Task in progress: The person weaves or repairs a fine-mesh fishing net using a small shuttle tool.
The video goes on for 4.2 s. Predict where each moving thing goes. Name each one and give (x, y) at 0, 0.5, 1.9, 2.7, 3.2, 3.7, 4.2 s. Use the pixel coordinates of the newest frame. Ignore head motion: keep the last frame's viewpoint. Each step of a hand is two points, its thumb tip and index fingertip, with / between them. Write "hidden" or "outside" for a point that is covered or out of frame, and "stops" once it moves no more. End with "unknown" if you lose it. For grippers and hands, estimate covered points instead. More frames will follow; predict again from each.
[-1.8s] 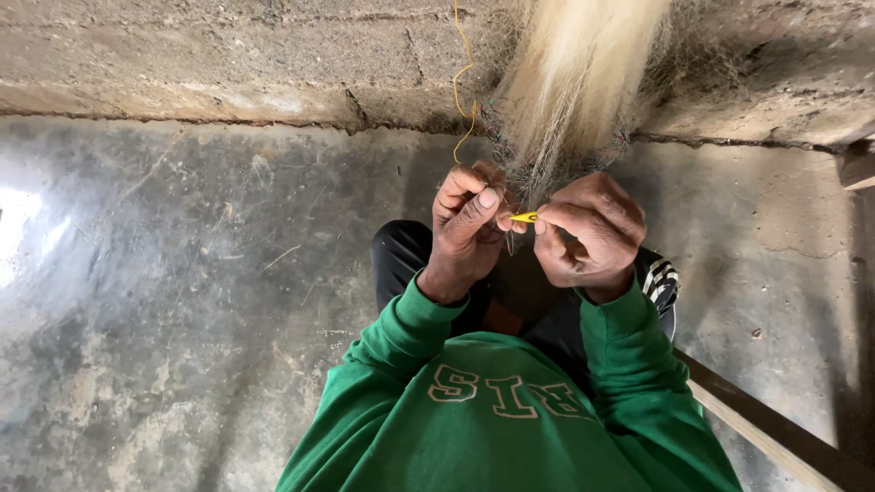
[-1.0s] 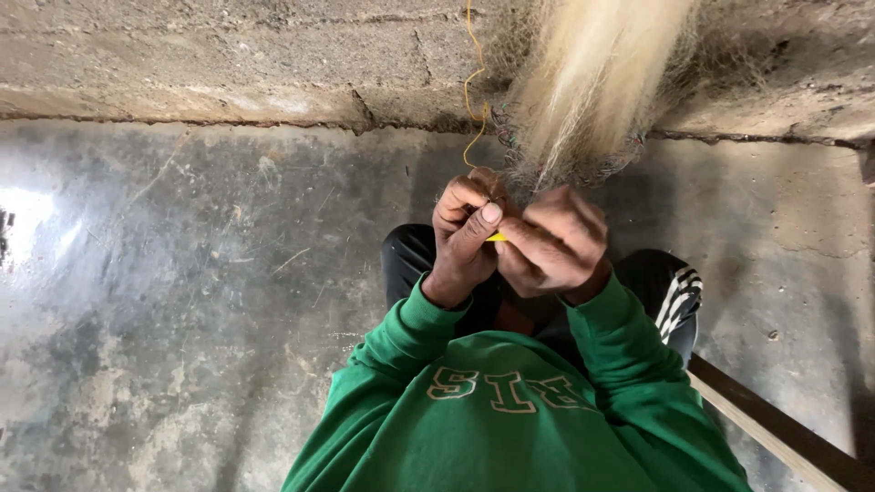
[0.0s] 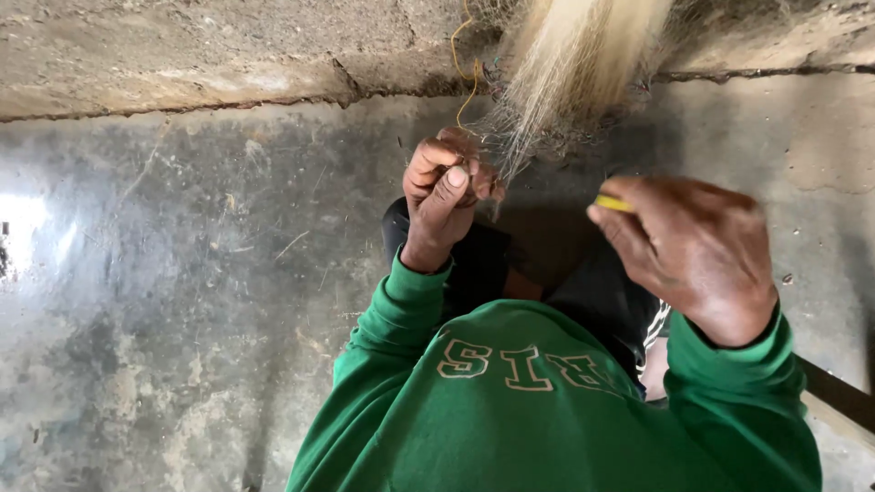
yellow netting shuttle: (615, 204) (470, 310) (509, 309) (468, 314) (438, 311) (427, 317) (428, 323)
cream fine-mesh fishing net: (574, 75) (573, 88) (580, 91) (558, 88) (566, 84) (569, 86) (580, 75)
left hand: (460, 174)/(455, 171) (424, 206)/(437, 175) (402, 227)/(419, 171) (367, 218)/(383, 170) (368, 222)/(372, 166) (411, 224)/(359, 155) (408, 195)/(394, 156)
right hand: (597, 201)/(615, 201) (473, 301)/(452, 283) (500, 306)/(480, 292) (454, 314)/(437, 286) (429, 315)/(406, 281) (410, 317)/(389, 278) (416, 321)/(395, 283)

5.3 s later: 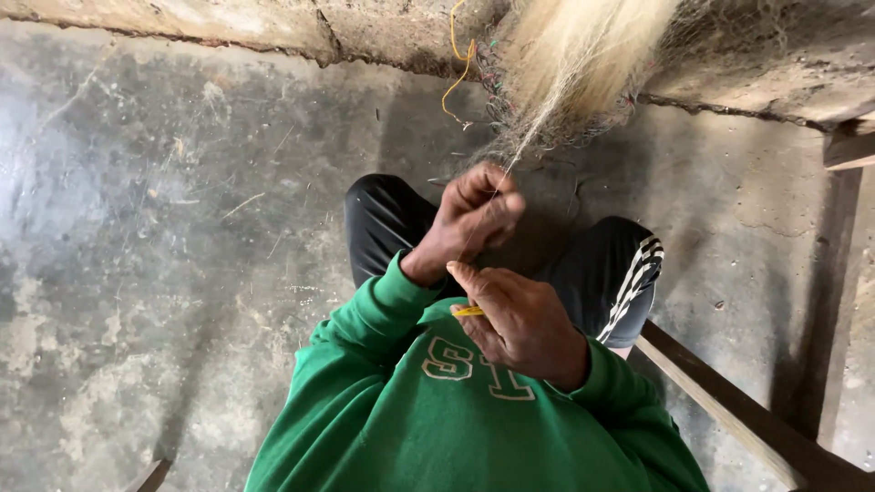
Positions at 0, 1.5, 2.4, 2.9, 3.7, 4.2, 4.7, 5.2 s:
yellow netting shuttle: (470, 312) (461, 303) (458, 298) (462, 296) (492, 252) (536, 171) (606, 217) (511, 309)
left hand: (518, 205)/(511, 207) (510, 190)/(516, 168) (508, 180)/(513, 175) (481, 153)/(494, 133) (469, 184)/(461, 106) (519, 209)/(496, 138) (519, 181)/(472, 116) (491, 156)/(479, 122)
right hand: (453, 304)/(447, 266) (442, 298)/(439, 260) (440, 298)/(435, 255) (443, 294)/(438, 251) (472, 255)/(462, 225) (507, 169)/(518, 167) (568, 196)/(572, 201) (464, 313)/(456, 309)

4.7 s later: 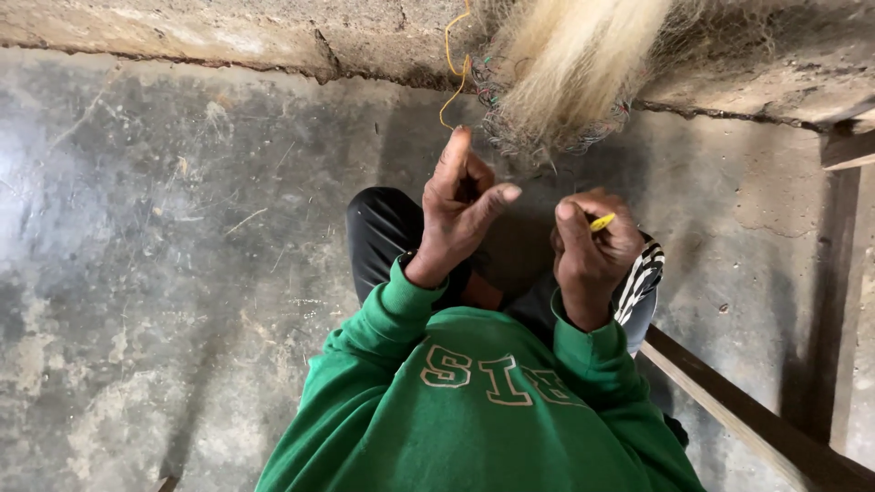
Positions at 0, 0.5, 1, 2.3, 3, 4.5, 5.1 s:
yellow netting shuttle: (600, 223) (508, 317) (530, 352) (661, 298) (606, 304) (613, 310) (602, 300)
cream fine-mesh fishing net: (569, 79) (576, 82) (567, 106) (583, 130) (571, 118) (574, 106) (566, 108)
left hand: (513, 190)/(465, 128) (485, 166)/(472, 133) (536, 191)/(558, 210) (514, 239)/(521, 239) (555, 270)/(543, 256) (515, 209)/(526, 218) (471, 189)/(518, 203)
right hand: (562, 204)/(567, 208) (462, 322)/(454, 319) (491, 377)/(482, 377) (641, 294)/(641, 289) (578, 296)/(578, 295) (563, 297)/(568, 298) (558, 285)/(562, 287)

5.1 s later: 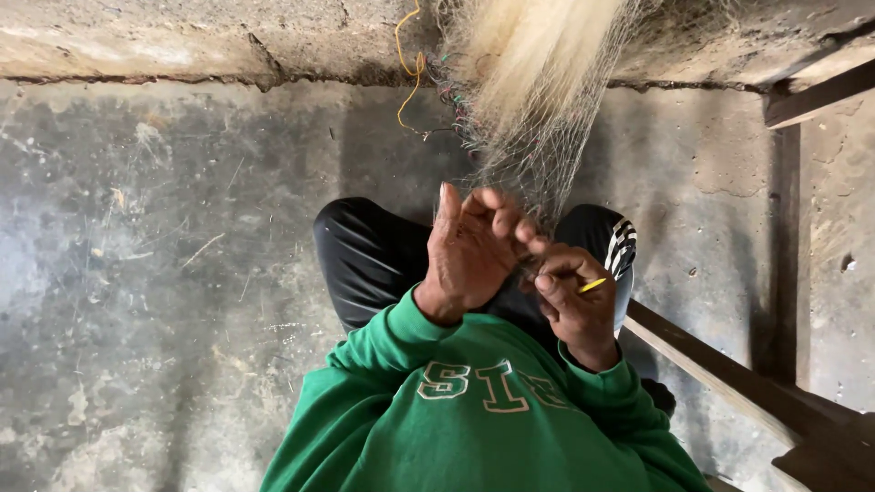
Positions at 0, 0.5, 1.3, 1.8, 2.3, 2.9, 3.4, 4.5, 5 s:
yellow netting shuttle: (589, 286) (590, 289) (504, 323) (482, 313) (473, 323) (456, 322) (456, 332) (587, 301) (534, 233)
cream fine-mesh fishing net: (533, 96) (535, 95) (535, 98) (531, 100) (532, 103) (531, 105) (524, 107) stops
left hand: (444, 189)/(496, 200) (429, 193)/(494, 212) (422, 206)/(477, 232) (432, 201)/(466, 240) (474, 262)/(470, 237) (525, 226)/(490, 237) (495, 227)/(460, 254) (438, 224)/(460, 250) (442, 230)/(463, 261)
right hand: (544, 277)/(548, 277) (550, 272)/(548, 256) (469, 283)/(463, 258) (450, 275)/(447, 246) (442, 285)/(444, 254) (423, 295)/(441, 252) (429, 304)/(436, 272) (614, 308)/(572, 300) (538, 231)/(539, 228)

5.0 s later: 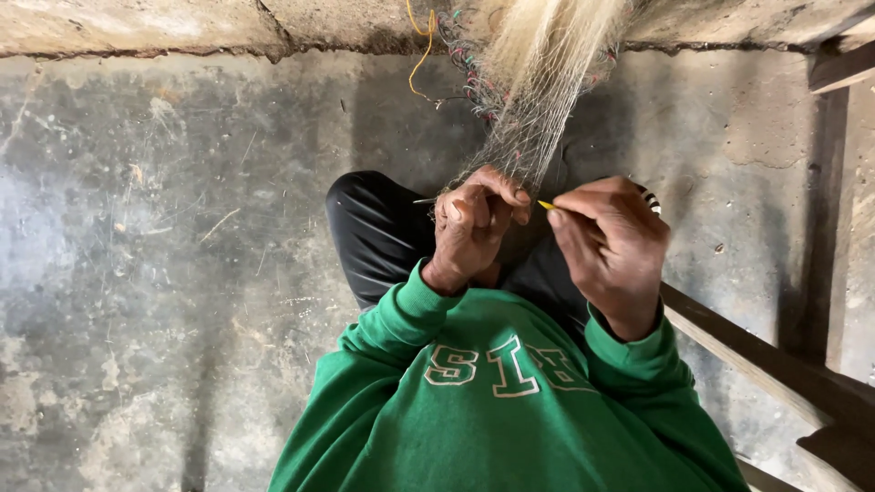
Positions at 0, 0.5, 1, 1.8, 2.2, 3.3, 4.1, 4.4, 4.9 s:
yellow netting shuttle: (550, 206) (535, 200) (520, 199) (543, 198) (516, 206) (389, 367) (403, 405) (381, 417) (484, 354)
left hand: (454, 204)/(476, 236) (458, 205)/(483, 233) (453, 194)/(493, 234) (456, 184)/(501, 227) (463, 180)/(505, 223) (494, 195)/(509, 210) (504, 201)/(507, 212) (525, 225)/(510, 206) (497, 192)/(499, 212)
right hand: (555, 204)/(555, 201) (546, 195)/(549, 195) (528, 197)/(531, 197) (548, 202)/(552, 179) (520, 194)/(520, 189) (405, 348)/(383, 351) (389, 466)/(373, 451) (370, 473)/(359, 457) (480, 361)/(484, 348)

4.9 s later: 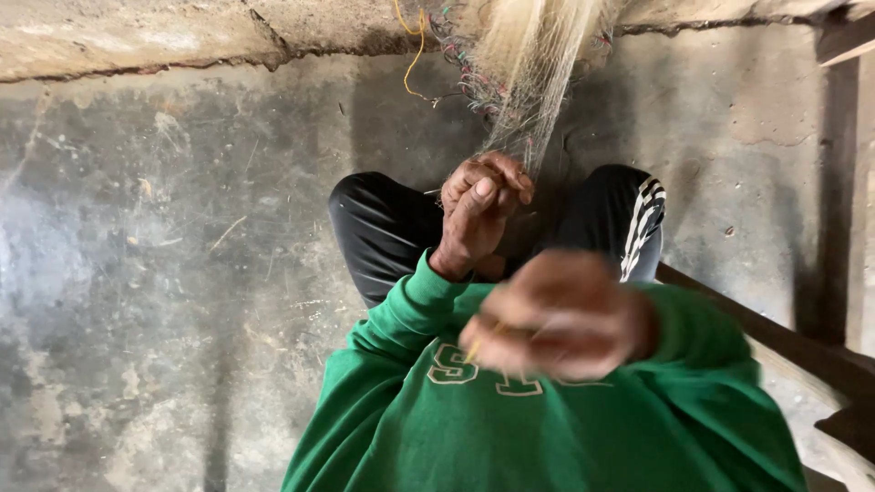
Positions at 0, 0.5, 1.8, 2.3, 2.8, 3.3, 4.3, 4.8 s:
yellow netting shuttle: (479, 347) (549, 183) (507, 195) (445, 413) (440, 397) (540, 322) (512, 206) (508, 213)
left hand: (489, 186)/(493, 206) (486, 187)/(494, 207) (502, 181)/(511, 198) (509, 177)/(512, 195) (537, 228)/(524, 226) (523, 232)/(524, 225) (514, 244)/(513, 238) (511, 234)/(512, 236)
right hand: (474, 354)/(478, 341) (557, 185)/(560, 188) (523, 191)/(516, 188) (495, 417)/(442, 397) (442, 399)/(430, 405) (548, 328)/(544, 319) (527, 196)/(531, 203) (499, 202)/(498, 207)

